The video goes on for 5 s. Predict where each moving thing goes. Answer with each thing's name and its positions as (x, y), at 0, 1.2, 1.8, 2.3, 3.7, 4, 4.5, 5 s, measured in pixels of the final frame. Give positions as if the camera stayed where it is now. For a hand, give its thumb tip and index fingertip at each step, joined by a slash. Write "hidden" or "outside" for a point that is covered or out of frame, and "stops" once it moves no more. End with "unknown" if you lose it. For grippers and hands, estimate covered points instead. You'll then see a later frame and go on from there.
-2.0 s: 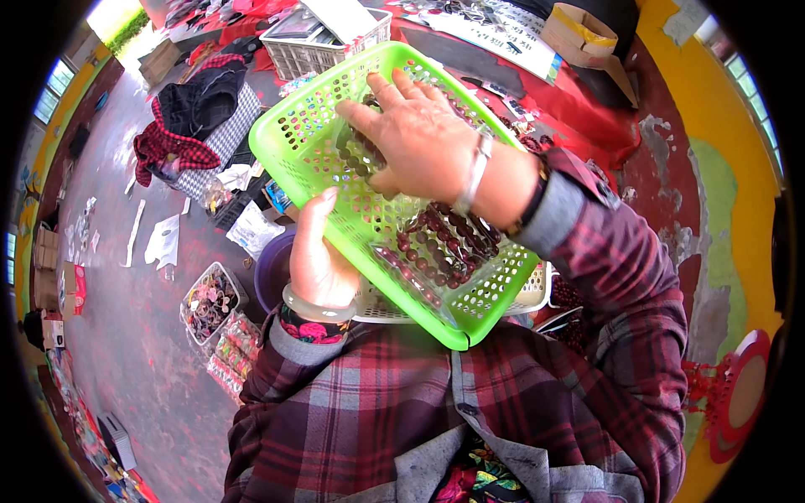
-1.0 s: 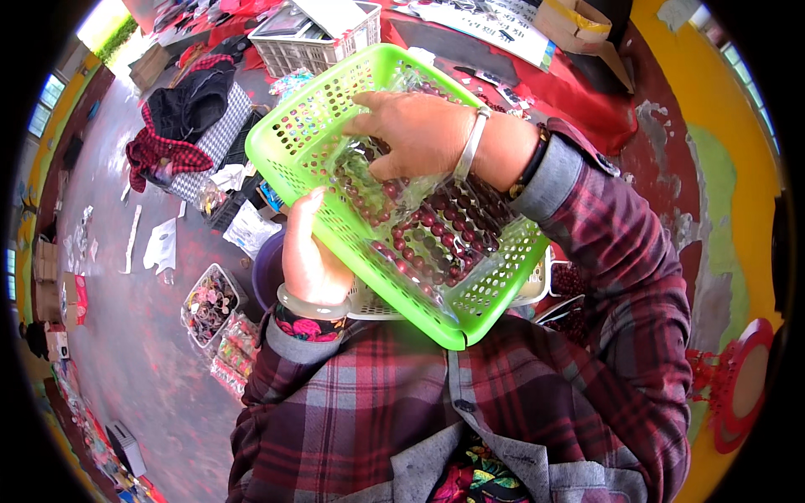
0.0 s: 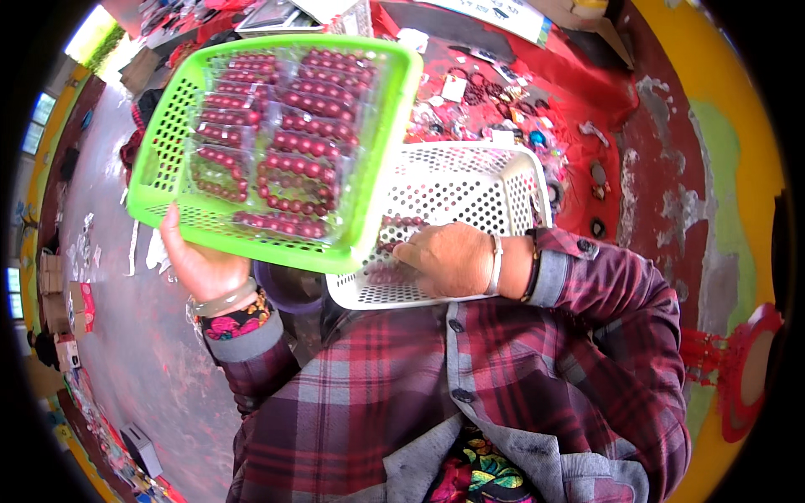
green plastic basket: (274, 153) (335, 158) (335, 161) (338, 161) (287, 145) (287, 144) (281, 136) (301, 141)
white plastic basket: (447, 216) (447, 216) (447, 216) (447, 216) (447, 216) (447, 216) (455, 225) (567, 179)
bagged red bead bracelet: (395, 249) (364, 187) (296, 101) (356, 130) (583, 177) (589, 245) (527, 269) (573, 243)
bunch of bagged red bead bracelets: (283, 141) (350, 129) (354, 173) (344, 160) (290, 143) (291, 143) (286, 135) (301, 141)
left hand: (171, 208)/(183, 174) (238, 187)/(258, 149) (251, 186)/(276, 145) (253, 183)/(276, 144) (190, 208)/(204, 179) (189, 203)/(201, 178) (187, 198)/(197, 177) (193, 194)/(210, 170)
right hand: (426, 282)/(409, 256) (389, 203)/(401, 161) (343, 116)/(352, 90) (344, 125)/(366, 124) (604, 196)/(593, 174) (600, 230)/(584, 224) (533, 237)/(529, 257) (581, 232)/(572, 240)

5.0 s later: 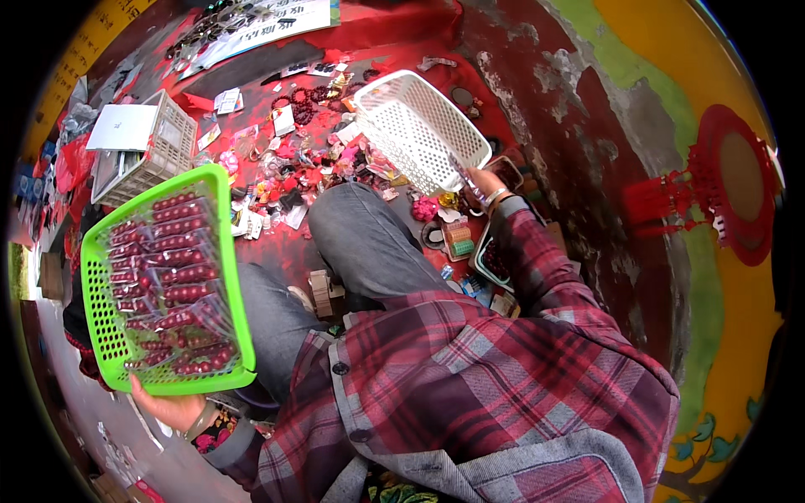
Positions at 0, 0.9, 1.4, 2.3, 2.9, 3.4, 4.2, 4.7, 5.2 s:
green plastic basket: (170, 283) (271, 251) (251, 252) (273, 260) (291, 271) (297, 272) (297, 273) (284, 278) (284, 278)
white plastic basket: (420, 132) (404, 164) stops
bagged red bead bracelet: (467, 182) (319, 219) (327, 199) (355, 229) (390, 247) (397, 247) (394, 247) (351, 239) (269, 353)
bunch of bagged red bead bracelets: (170, 283) (265, 249) (247, 248) (272, 258) (287, 270) (293, 270) (292, 265) (289, 265) (284, 261)
left hand: (130, 377)/(130, 350) (214, 318)/(220, 287) (203, 306)/(210, 279) (280, 344)/(303, 323) (285, 374)/(277, 353) (280, 333)/(265, 316) (280, 338)/(274, 308) (278, 324)/(256, 293) (274, 332)/(255, 292)
right hand: (468, 167)/(464, 180) (306, 182)/(311, 219) (312, 154)/(316, 186) (341, 195)/(360, 207) (368, 213)/(384, 221) (382, 215)/(397, 227) (381, 214)/(395, 229) (366, 205)/(354, 200) (315, 341)/(300, 337)

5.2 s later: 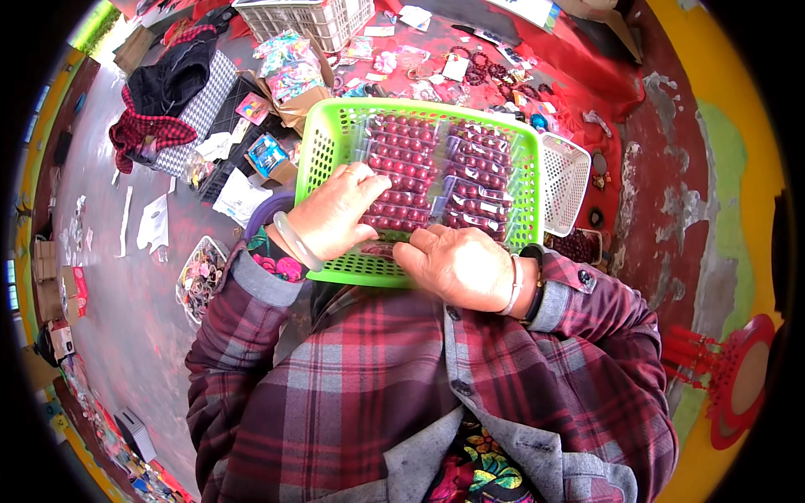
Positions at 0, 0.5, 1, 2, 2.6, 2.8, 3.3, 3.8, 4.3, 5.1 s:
bagged red bead bracelet: (382, 249) (380, 231) (408, 259) (425, 257) (408, 260) stops
left hand: (370, 231)/(387, 183) (370, 247)/(367, 207) (396, 279)/(403, 244) (406, 280)/(420, 249) (384, 276)/(410, 230) (379, 277)/(409, 230) (385, 266)/(416, 221) (400, 258)/(420, 208) (325, 140)/(337, 138) (367, 149)/(392, 143)
right hand: (422, 267)/(413, 255) (416, 245)/(410, 230) (500, 275)/(489, 231) (489, 254)/(484, 215) (491, 277)/(475, 225) (488, 271)/(472, 215) (486, 265)/(464, 207) (487, 241)/(469, 202) (485, 261)/(486, 205) (485, 255)/(498, 187)

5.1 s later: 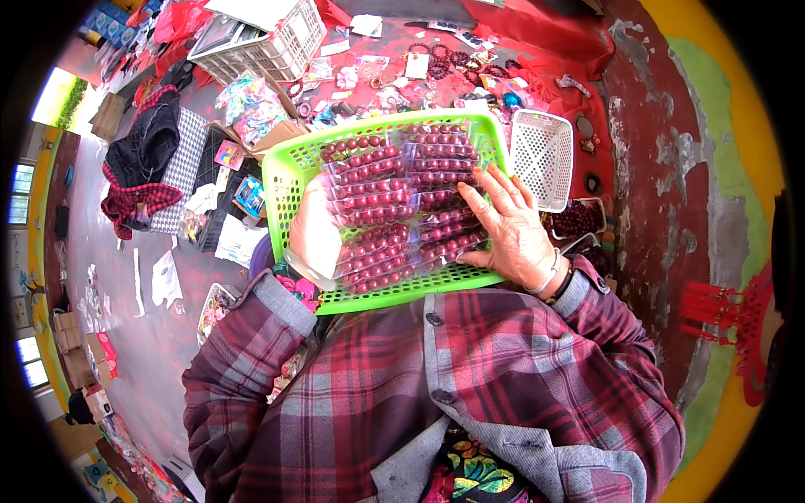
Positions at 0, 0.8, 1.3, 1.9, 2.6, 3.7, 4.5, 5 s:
left hand: (324, 182)/(349, 169) (320, 214)/(338, 198) (316, 210)/(329, 198) (312, 164)/(321, 155) (320, 162)/(328, 150) (336, 168)/(332, 148) (320, 204)/(326, 189) (311, 201)/(317, 187)
right hand: (467, 257)/(463, 187) (471, 260)/(461, 190) (473, 263)/(466, 194) (472, 267)/(461, 197) (485, 233)/(487, 180) (469, 186)/(440, 169) (507, 187)/(494, 175) (507, 187)/(495, 173)

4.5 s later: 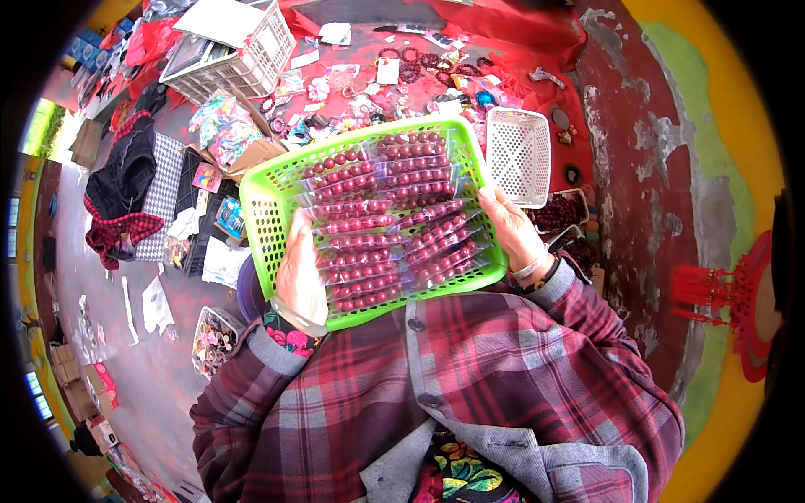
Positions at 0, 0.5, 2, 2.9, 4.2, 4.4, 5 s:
bunch of bagged red bead bracelets: (390, 216) (406, 220) stops
left hand: (298, 227)/(304, 210) (289, 225)/(295, 208) (296, 198)/(307, 184) (300, 194)/(306, 181) (314, 224)/(317, 196) (276, 243)/(264, 206) (275, 272)/(263, 238)
right hand: (484, 193)/(471, 181) (484, 194)/(472, 180) (492, 176)/(493, 145) (477, 204)/(481, 160) (568, 173)/(567, 162) (610, 208)/(609, 203) (578, 279)/(589, 272)

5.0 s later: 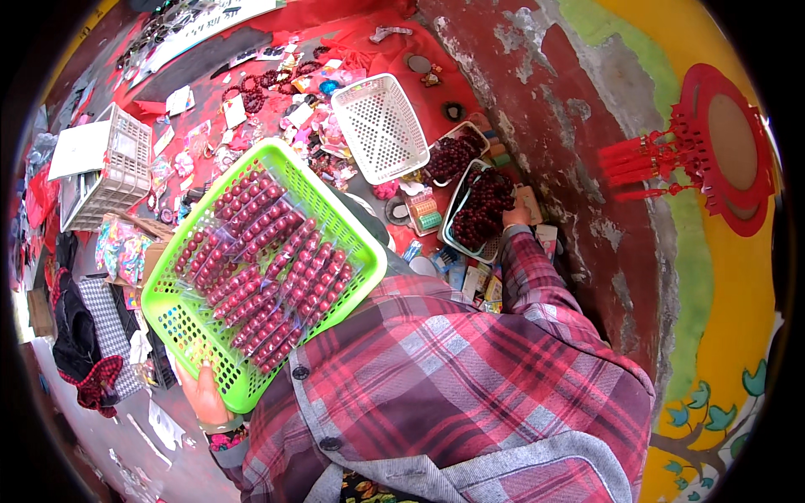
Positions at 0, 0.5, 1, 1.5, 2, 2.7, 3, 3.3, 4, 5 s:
green plastic basket: (262, 272) (263, 271) (266, 273) (266, 273) (266, 273) (266, 273) (270, 269) (271, 267) (264, 268) (227, 305)
red bead bracelet: hidden (501, 203) (469, 152) (173, 338) (199, 314) (206, 312) (206, 312) (206, 312) (206, 312) hidden
red bead bracelet: hidden hidden hidden hidden hidden hidden hidden hidden (502, 195) (183, 346)
left hand: (204, 364)/(182, 340) (193, 365)/(172, 344) (141, 345)/(136, 317) (156, 362)/(149, 326) (218, 345)/(199, 322) (190, 346)/(172, 331) (190, 344)/(179, 330) (184, 343)/(176, 328) (183, 346)/(174, 332) (170, 351)/(181, 311)
right hand: (505, 211)/(515, 198) (507, 211)/(509, 203) (482, 148)/(469, 135) (161, 315)/(150, 317) (184, 298)/(181, 299) (216, 124)/(195, 123) (487, 104)/(479, 102) (521, 202)/(524, 200) (504, 209)/(507, 202) (240, 352)/(207, 356)

